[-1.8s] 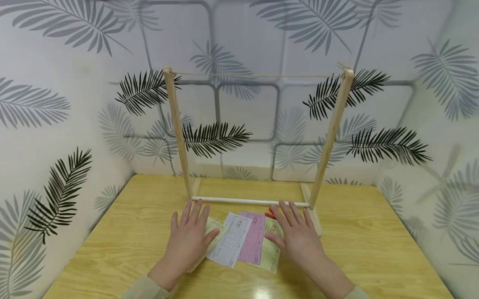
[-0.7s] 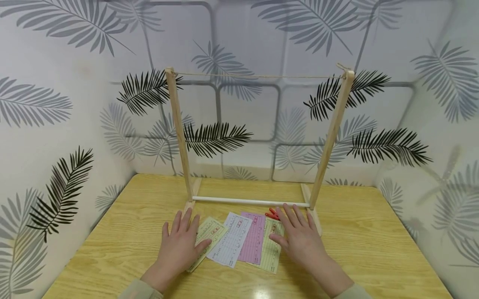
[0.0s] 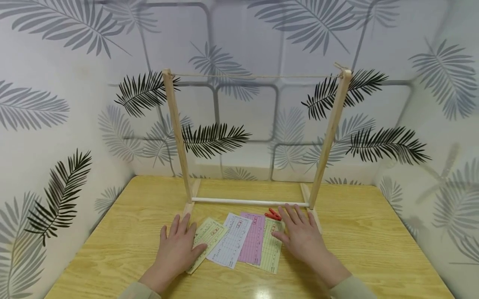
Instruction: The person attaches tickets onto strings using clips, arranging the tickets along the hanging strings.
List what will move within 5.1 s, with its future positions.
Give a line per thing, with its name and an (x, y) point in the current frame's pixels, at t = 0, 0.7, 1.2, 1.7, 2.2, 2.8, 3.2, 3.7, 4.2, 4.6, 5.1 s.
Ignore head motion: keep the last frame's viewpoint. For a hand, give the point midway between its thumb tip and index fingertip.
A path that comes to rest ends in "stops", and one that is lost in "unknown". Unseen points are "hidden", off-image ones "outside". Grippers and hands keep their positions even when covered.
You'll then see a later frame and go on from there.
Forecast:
pale yellow paper ticket: (207, 241) (207, 241) (207, 241) (207, 240) (207, 238) (204, 239) (205, 230) (215, 213) (222, 204) (224, 201) (222, 198)
left hand: (205, 229) (206, 232) (205, 235) (206, 232) (205, 227) (201, 221) (202, 213) (211, 202) (217, 194) (218, 191) (217, 189)

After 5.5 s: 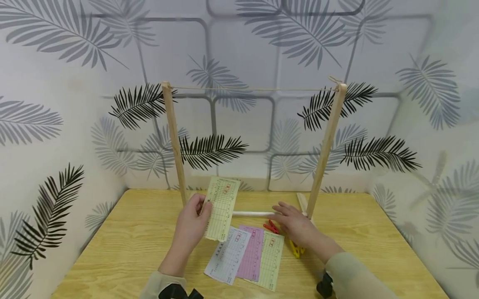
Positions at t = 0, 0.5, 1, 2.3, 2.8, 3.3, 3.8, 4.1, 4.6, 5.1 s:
pale yellow paper ticket: (222, 208) (221, 209) (221, 209) (221, 209) (220, 209) (219, 208) (217, 207) (217, 207) (216, 207) (214, 202)
red plastic clip: (271, 228) (271, 228) (273, 229) (276, 229) (276, 229) (275, 229) (274, 230) (273, 229) (274, 224) (274, 214)
left hand: (214, 199) (214, 199) (214, 199) (215, 198) (214, 198) (212, 196) (211, 196) (210, 196) (210, 195) (207, 192)

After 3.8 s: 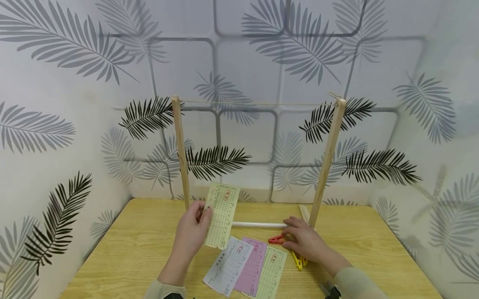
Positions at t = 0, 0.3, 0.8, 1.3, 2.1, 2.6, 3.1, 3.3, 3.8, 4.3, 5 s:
pale yellow paper ticket: (221, 216) (220, 215) (219, 216) (217, 211) (218, 203) (213, 200) (211, 196) (209, 193) (207, 185) (206, 178) (204, 168)
red plastic clip: (276, 240) (276, 239) (276, 234) (277, 224) (279, 213) (278, 204) (275, 192) (274, 185) (268, 167) (263, 153) (247, 131)
left hand: (215, 204) (214, 204) (213, 204) (211, 201) (213, 194) (210, 192) (206, 188) (204, 186) (203, 179) (203, 172) (200, 164)
right hand: (280, 233) (280, 231) (280, 226) (280, 217) (283, 211) (282, 202) (279, 190) (278, 182) (273, 166) (267, 151) (250, 128)

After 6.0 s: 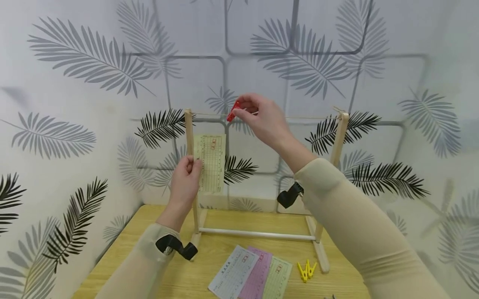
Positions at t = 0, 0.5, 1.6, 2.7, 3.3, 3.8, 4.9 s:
pale yellow paper ticket: (210, 164) (212, 160) (215, 152) stops
red plastic clip: (234, 112) (229, 107) (218, 106) (217, 109) (216, 110) stops
left hand: (205, 161) (207, 158) (209, 150) stops
right hand: (237, 111) (232, 107) (219, 105) (217, 108) (216, 110) stops

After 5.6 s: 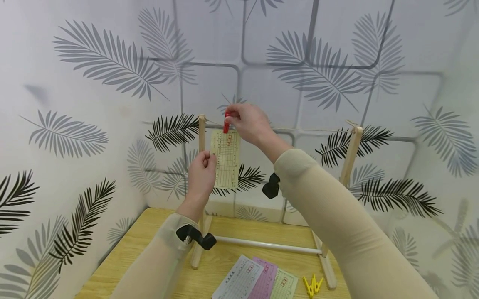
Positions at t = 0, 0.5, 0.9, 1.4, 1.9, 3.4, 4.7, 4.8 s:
left hand: (219, 156) (218, 157) (217, 157) (213, 163) (211, 168) (213, 199) (232, 235) (234, 238)
right hand: (227, 119) (227, 119) (228, 118) (238, 120) (247, 127) (277, 195) (302, 235) (303, 237)

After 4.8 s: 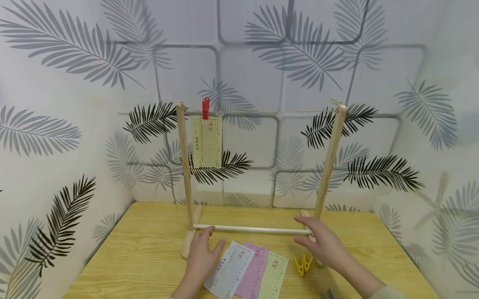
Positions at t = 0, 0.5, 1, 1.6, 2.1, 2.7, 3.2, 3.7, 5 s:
left hand: (223, 227) (228, 235) (231, 241) (234, 248) (232, 249) (230, 249) (231, 250) (229, 249) (225, 252)
right hand: (291, 221) (296, 230) (296, 237) (297, 241) (298, 245) (299, 248) (297, 249) (294, 248) (292, 251)

